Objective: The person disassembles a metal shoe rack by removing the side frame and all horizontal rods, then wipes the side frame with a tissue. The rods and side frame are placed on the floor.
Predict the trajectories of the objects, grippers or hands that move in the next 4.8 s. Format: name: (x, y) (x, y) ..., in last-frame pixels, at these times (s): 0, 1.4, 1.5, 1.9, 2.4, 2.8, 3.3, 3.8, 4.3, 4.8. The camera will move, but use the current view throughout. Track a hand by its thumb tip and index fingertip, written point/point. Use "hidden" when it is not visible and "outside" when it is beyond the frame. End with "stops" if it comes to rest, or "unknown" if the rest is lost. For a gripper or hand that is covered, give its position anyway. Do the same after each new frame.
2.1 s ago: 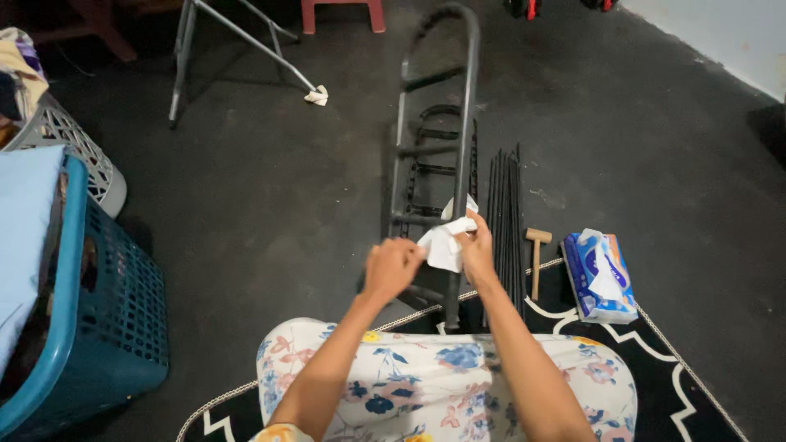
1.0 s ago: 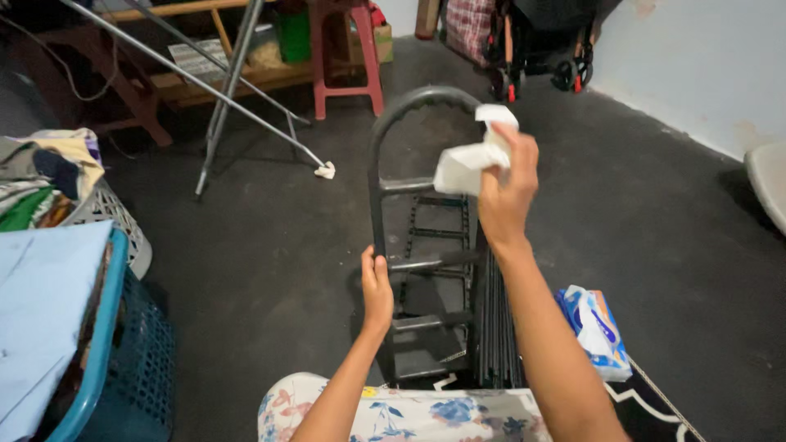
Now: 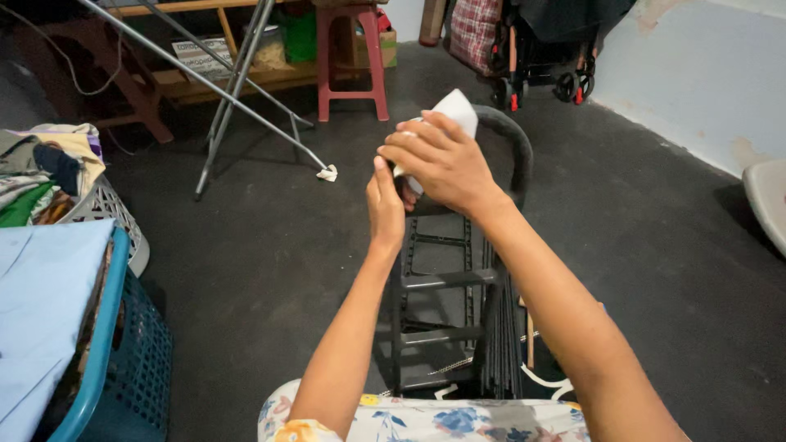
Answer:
black arched shoe rack side frame: (452, 264) (453, 249) (461, 249) (462, 246) (477, 247) (459, 249) (458, 250) (459, 245) (454, 247) (470, 243)
white tissue: (445, 120) (412, 185) (426, 180) (489, 162) (445, 163) (499, 171) (503, 177) (503, 161) (482, 172) (432, 164)
left hand: (377, 160)/(410, 173) (392, 195)/(391, 182) (413, 215)/(403, 207) (415, 218)/(411, 212) (422, 222)/(416, 213) (407, 223)/(404, 218) stops
right hand: (397, 163)/(382, 145) (405, 196)/(416, 178) (425, 199)/(428, 179) (484, 186)/(482, 173) (435, 186)/(434, 170) (503, 192)/(476, 166) (512, 211)/(490, 183) (469, 189)/(485, 160) (480, 200)/(471, 174) (415, 193)/(417, 164)

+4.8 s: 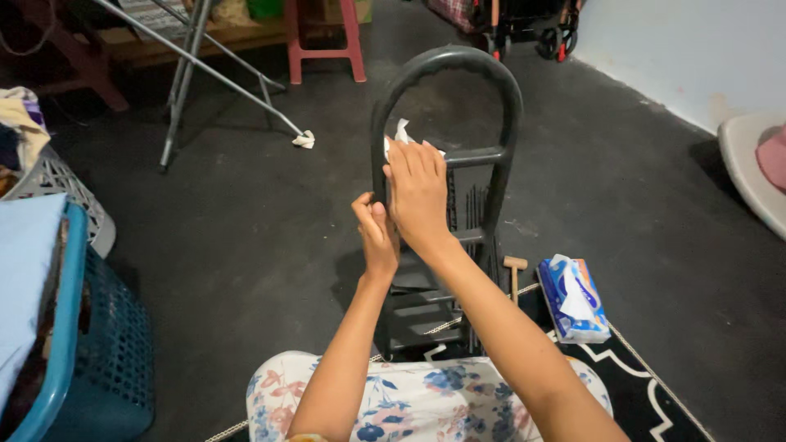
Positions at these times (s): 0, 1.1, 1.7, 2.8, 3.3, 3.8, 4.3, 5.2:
black arched shoe rack side frame: (445, 221) (425, 219) (418, 217) (431, 207) (430, 211) (421, 208) (425, 199) (422, 207)
white tissue: (403, 139) (511, 146) (477, 158) (379, 222) (425, 224) (449, 216) (386, 226) (390, 240)
left hand: (378, 204)/(376, 196) (366, 198)/(367, 196) (362, 198)/(363, 198) (368, 192)/(364, 178) (379, 201)/(366, 177) (386, 268)/(372, 247) (383, 279)/(381, 252) (382, 282)/(378, 253)
right hand: (386, 170)/(387, 139) (516, 163)/(516, 148) (479, 167)/(483, 151) (385, 237)/(380, 209) (435, 232)/(421, 217) (456, 235)/(443, 210) (382, 243)/(380, 225) (395, 246)/(396, 241)

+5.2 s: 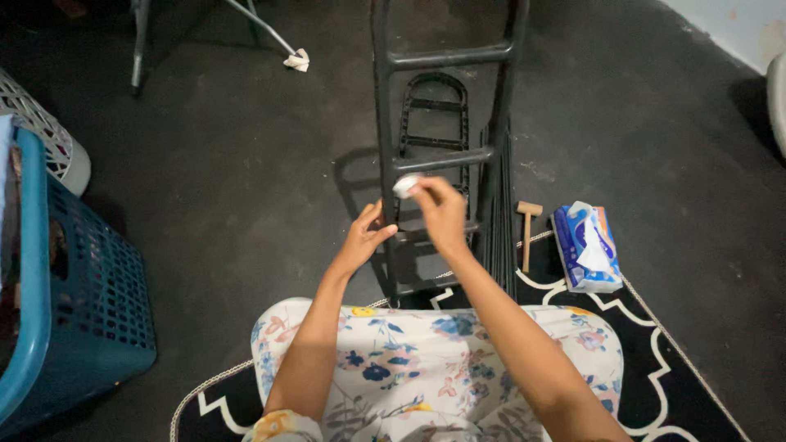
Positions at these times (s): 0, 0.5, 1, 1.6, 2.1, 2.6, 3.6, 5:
black arched shoe rack side frame: (442, 147) (447, 148) (438, 144) (442, 141) (440, 141) (393, 119) (407, 112) (318, 57)
white tissue: (405, 185) (405, 229) (458, 217) (485, 162) (475, 215) (432, 183) (429, 190) (389, 244)
left hand: (395, 231)/(390, 199) (398, 232)/(394, 201) (395, 228)/(388, 195) (396, 225)/(389, 191) (395, 223)/(385, 191) (353, 193)/(351, 172) (357, 185)/(351, 164) (365, 196)/(363, 196)
right hand: (412, 193)/(412, 187) (409, 238)/(407, 232) (475, 228)/(464, 220) (490, 174)/(493, 165) (477, 226)/(479, 219) (442, 202)/(440, 187) (443, 212)/(427, 202) (390, 243)/(388, 225)

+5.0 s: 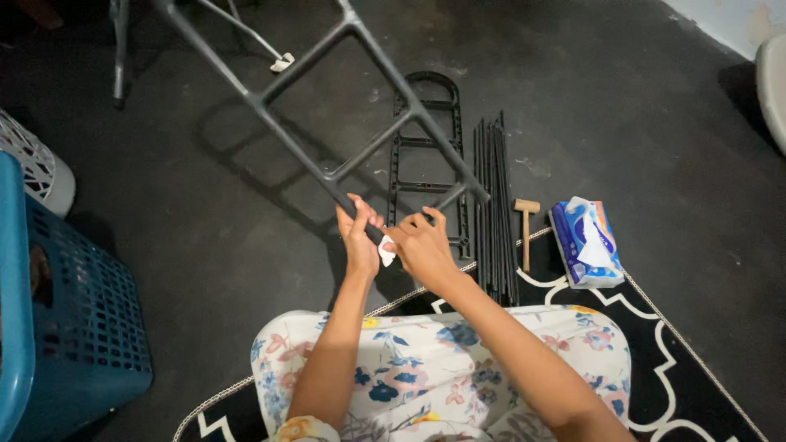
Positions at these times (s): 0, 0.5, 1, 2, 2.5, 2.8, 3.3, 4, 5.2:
black arched shoe rack side frame: (307, 59) (321, 52) (342, 57) (362, 62) (391, 60) (391, 64) (398, 69) (409, 80) (437, 92)
white tissue: (387, 249) (437, 202) (398, 237) (438, 207) (482, 143) (459, 178) (460, 241) (465, 158) (478, 170)
left hand: (361, 201)/(358, 200) (358, 205)/(355, 203) (368, 206)/(365, 207) (370, 212)/(365, 212) (376, 215)/(372, 213) (371, 211)/(371, 214) (371, 212)/(370, 218) (344, 203)/(364, 219) (358, 209)/(374, 228)
right hand: (388, 247)/(384, 230) (450, 210)/(439, 202) (409, 247)/(405, 242) (456, 216)/(451, 214) (490, 152)/(493, 144) (462, 174)/(470, 159) (463, 239)/(472, 231) (472, 155)/(474, 145) (490, 167)/(492, 159)

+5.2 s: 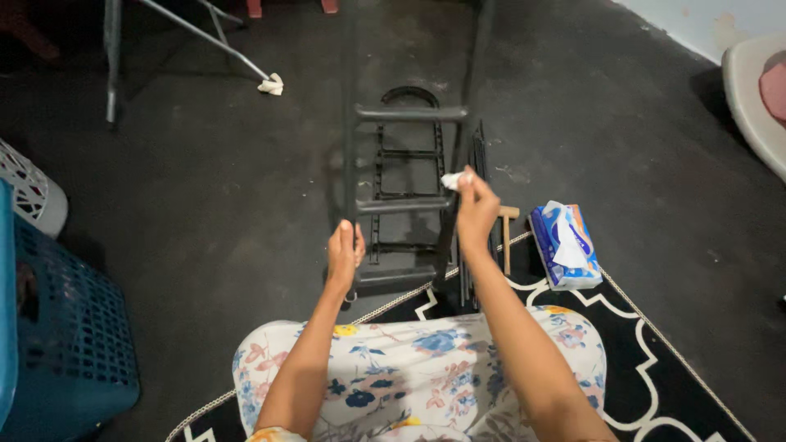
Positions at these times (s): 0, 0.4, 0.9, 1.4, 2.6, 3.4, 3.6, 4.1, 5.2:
black arched shoe rack side frame: (411, 110) (459, 150) (438, 212) (449, 230) (464, 175) (285, 175) (293, 180) (304, 184) (319, 181)
white tissue: (453, 180) (541, 121) (614, 120) (468, 190) (389, 182) (435, 233) (438, 233) (445, 223) (463, 222)
left hand: (343, 222)/(359, 240) (347, 236)/(351, 254) (313, 234)/(303, 223) (357, 229)/(337, 219) (360, 212)/(354, 223) (246, 224)/(266, 234) (254, 227)/(271, 236) (267, 229)/(277, 234) (288, 238)/(273, 221)
right hand: (464, 176)/(466, 169) (552, 120)/(551, 112) (625, 127)/(618, 115) (472, 204)/(465, 195) (413, 211)/(392, 196) (449, 232)/(441, 226) (453, 235)/(444, 231) (457, 231)/(451, 223) (467, 242)/(472, 229)

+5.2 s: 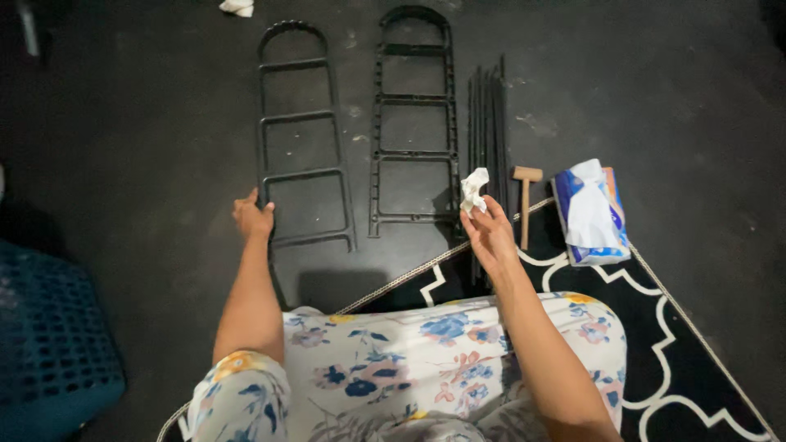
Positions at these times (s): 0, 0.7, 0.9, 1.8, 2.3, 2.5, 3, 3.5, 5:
black arched shoe rack side frame: (415, 120) (415, 120) (415, 120) (415, 120) (408, 123) (410, 127) (388, 50) (378, 31) (436, 40)
white tissue: (474, 189) (512, 152) (527, 125) (539, 153) stops
white tissue: (592, 209) (592, 209) (592, 209) (583, 191) (559, 155) (494, 191) (454, 175) (430, 192) (369, 206)
left hand: (272, 205)/(254, 186) (358, 189)/(348, 166) (367, 196)/(359, 175) (388, 206)/(384, 186) (373, 191)/(357, 173) (377, 193)/(358, 179) (399, 171)/(383, 161) (405, 185)/(401, 182) (344, 211)/(367, 211)
right hand: (477, 211)/(483, 195) (526, 149)/(530, 134) (524, 148)/(529, 132) (573, 202)/(588, 180) (567, 190)/(564, 157) (514, 187)/(505, 169) (477, 170)/(478, 140) (446, 182)/(451, 149) (352, 231)/(339, 201)

